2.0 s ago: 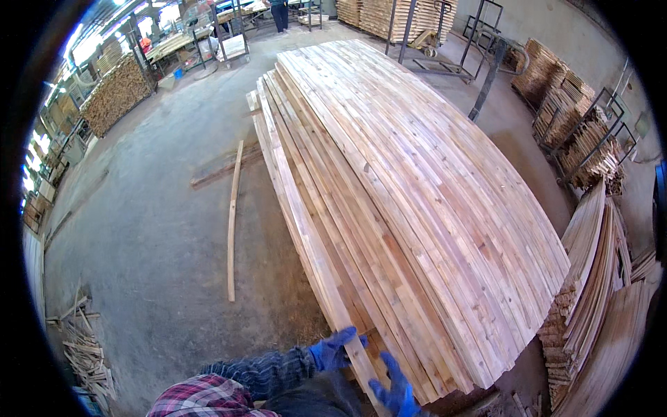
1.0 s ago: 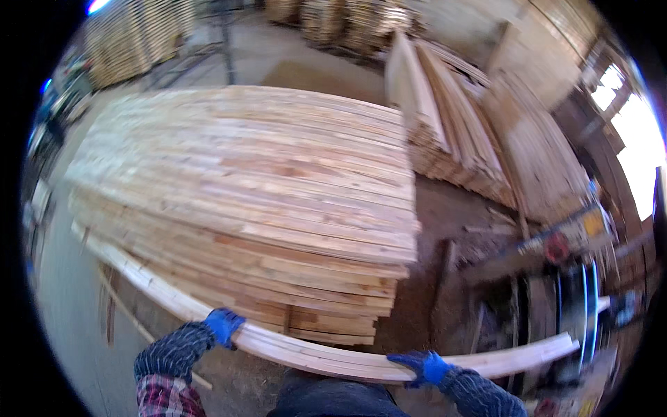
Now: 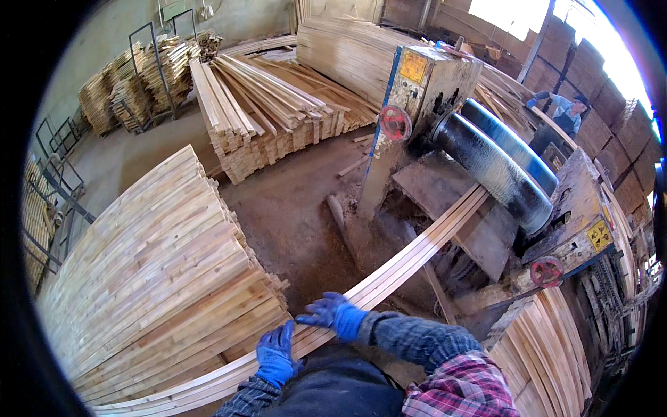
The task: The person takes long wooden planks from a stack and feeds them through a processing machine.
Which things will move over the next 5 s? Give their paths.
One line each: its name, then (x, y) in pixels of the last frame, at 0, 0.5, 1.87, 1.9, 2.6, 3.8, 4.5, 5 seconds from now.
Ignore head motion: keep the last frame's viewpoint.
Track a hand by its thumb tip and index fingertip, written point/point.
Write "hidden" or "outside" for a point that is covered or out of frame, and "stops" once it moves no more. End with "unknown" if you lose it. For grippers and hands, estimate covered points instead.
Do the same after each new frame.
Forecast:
bundle of long pale wooden planks: (328, 321) (345, 312) (297, 366) (299, 364) hidden hidden hidden hidden
bundle of long pale wooden planks: hidden hidden hidden hidden (187, 378) (175, 391) (237, 398) (289, 346)
left hand: (308, 359)/(288, 323) (234, 402)/(211, 373) (238, 397)/(220, 377) (231, 398)/(213, 378) (205, 357)/(210, 355) (227, 382)/(224, 372) outside/(200, 401) (246, 390)/(225, 358)
right hand: (336, 330)/(297, 318) (393, 289)/(372, 263) (266, 359)/(248, 351) (264, 360)/(247, 352) (267, 355)/(260, 346) (218, 383)/(218, 372) (332, 376)/(309, 352) (392, 281)/(376, 257)

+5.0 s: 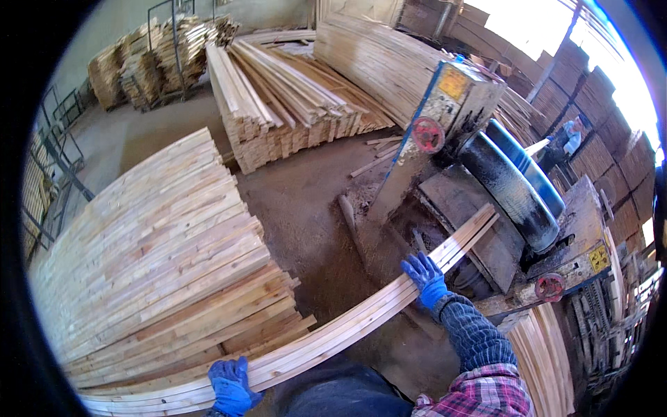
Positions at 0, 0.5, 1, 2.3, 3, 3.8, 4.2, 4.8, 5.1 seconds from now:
bundle of long pale wooden planks: (313, 349) (355, 313) (324, 334) (319, 346) hidden hidden hidden hidden hidden
bundle of long pale wooden planks: hidden hidden hidden (158, 400) (178, 379) (183, 378) (177, 382) (177, 391) (206, 397)
left hand: (262, 394)/(241, 360) (358, 336)/(346, 299) (250, 388)/(229, 359) (295, 374)/(279, 343) (203, 364)/(213, 362) (196, 379)/(206, 369) (189, 378)/(203, 375) (266, 398)/(269, 389) (191, 414)/(186, 390)
right hand: (414, 287)/(402, 264) (375, 306)/(361, 289) (424, 263)/(419, 243) (331, 309)/(314, 295) (313, 303)/(311, 294) (330, 312)/(335, 317) (323, 326)/(328, 326) (232, 389)/(228, 373) (312, 376)/(303, 357)

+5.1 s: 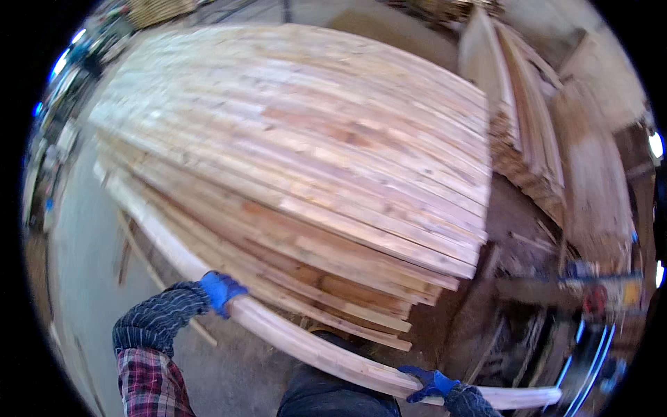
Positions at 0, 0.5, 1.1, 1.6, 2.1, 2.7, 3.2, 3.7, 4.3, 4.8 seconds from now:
bundle of long pale wooden planks: (276, 332) (373, 383) (447, 391) (461, 385) (419, 396) (410, 394) (424, 406) hidden hidden hidden
bundle of long pale wooden planks: hidden hidden hidden hidden hidden (194, 319) (217, 276) (240, 269) (251, 274) (264, 279)
left hand: (230, 321)/(246, 291) (258, 350)/(272, 318) (406, 404)/(431, 371) (309, 368)/(326, 339) (356, 402)/(379, 373) (360, 399)/(384, 383) (299, 329)/(294, 318) (283, 292)/(277, 293) (292, 290)/(280, 293) (290, 239)/(263, 243)
right hand: (406, 399)/(401, 369) (442, 406)/(448, 383) (445, 392)/(456, 371) (486, 391)/(507, 372) (455, 405)/(460, 390) (413, 381)/(409, 364) (354, 339)/(350, 319) (333, 311)/(336, 295) (343, 318)/(346, 304) (421, 299)/(440, 293)

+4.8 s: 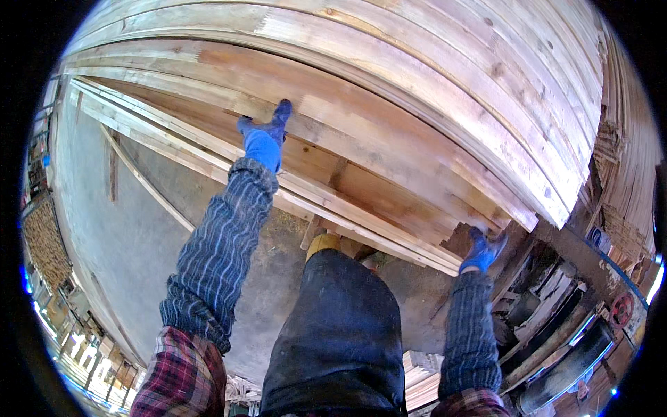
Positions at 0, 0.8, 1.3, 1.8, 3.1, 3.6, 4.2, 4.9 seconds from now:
bundle of long pale wooden planks: (250, 172) (233, 157) (220, 157) (198, 168) (499, 361) (499, 354) (487, 378) (466, 394)
left hand: (292, 106)/(251, 116) (311, 174)/(295, 172) (290, 177)/(288, 184) (225, 214)/(198, 171) (455, 373)/(505, 346) (375, 386)/(423, 363) (433, 392)/(480, 378) (390, 399)/(439, 383)
right hand: (477, 223)/(499, 220) (366, 203)/(365, 179) (333, 225)/(339, 181) (389, 271)/(390, 242) (510, 363)/(533, 353) (514, 356)/(534, 345) (484, 376)/(507, 366) (498, 364)/(526, 337)

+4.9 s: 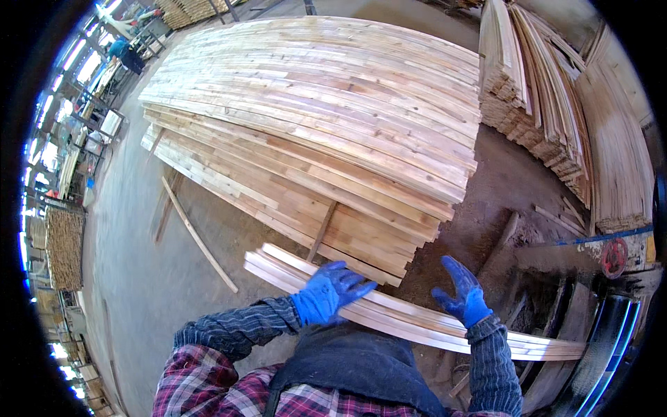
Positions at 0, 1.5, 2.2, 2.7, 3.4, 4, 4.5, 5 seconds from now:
bundle of long pale wooden planks: hidden (270, 208) (248, 213) (270, 231) (408, 309) (456, 323) (475, 323) (443, 327)
left hand: (347, 318)/(374, 284) (282, 221)/(298, 222) (331, 271)/(337, 274) (256, 235)/(275, 216) (307, 270)/(329, 241) (381, 318)/(405, 276) (334, 282)/(352, 245) (318, 298)/(340, 258)
right hand: (436, 292)/(447, 261) (353, 263)/(355, 244) (285, 233)/(288, 224) (384, 308)/(386, 285) (472, 353)/(491, 324) (462, 336)/(473, 308) (485, 340)/(503, 313) (448, 348)/(456, 316)

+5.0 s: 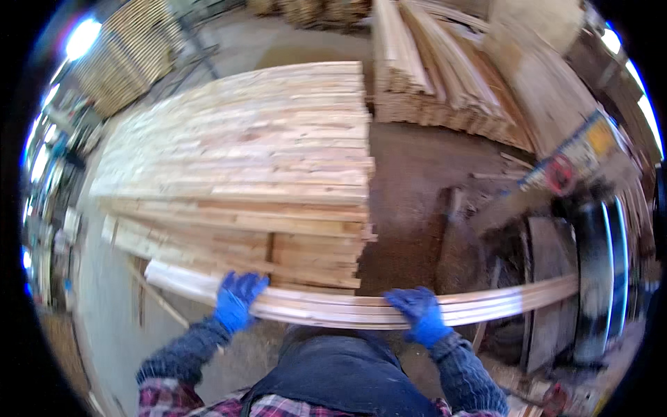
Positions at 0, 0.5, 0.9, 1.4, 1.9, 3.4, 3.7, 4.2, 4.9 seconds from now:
bundle of long pale wooden planks: (380, 313) (364, 316) (377, 315) (377, 315) hidden hidden hidden hidden hidden
bundle of long pale wooden planks: hidden hidden hidden (224, 229) (226, 244) (201, 267) (249, 292) (354, 299) (414, 305)
left hand: (261, 320)/(263, 279) (284, 323)/(287, 287) (251, 269)/(256, 260) (251, 236)/(261, 235) (254, 253)/(263, 248) (208, 281)/(217, 257) (206, 290)/(216, 271) (276, 305)/(281, 266) (271, 313)/(273, 269)
right hand: (399, 332)/(387, 298) (411, 303)/(393, 274) (347, 281)/(341, 263) (323, 270)/(318, 255) (295, 256)/(289, 237) (305, 312)/(307, 289) (341, 338)/(335, 304) (429, 319)/(433, 282) (462, 308)/(467, 285)

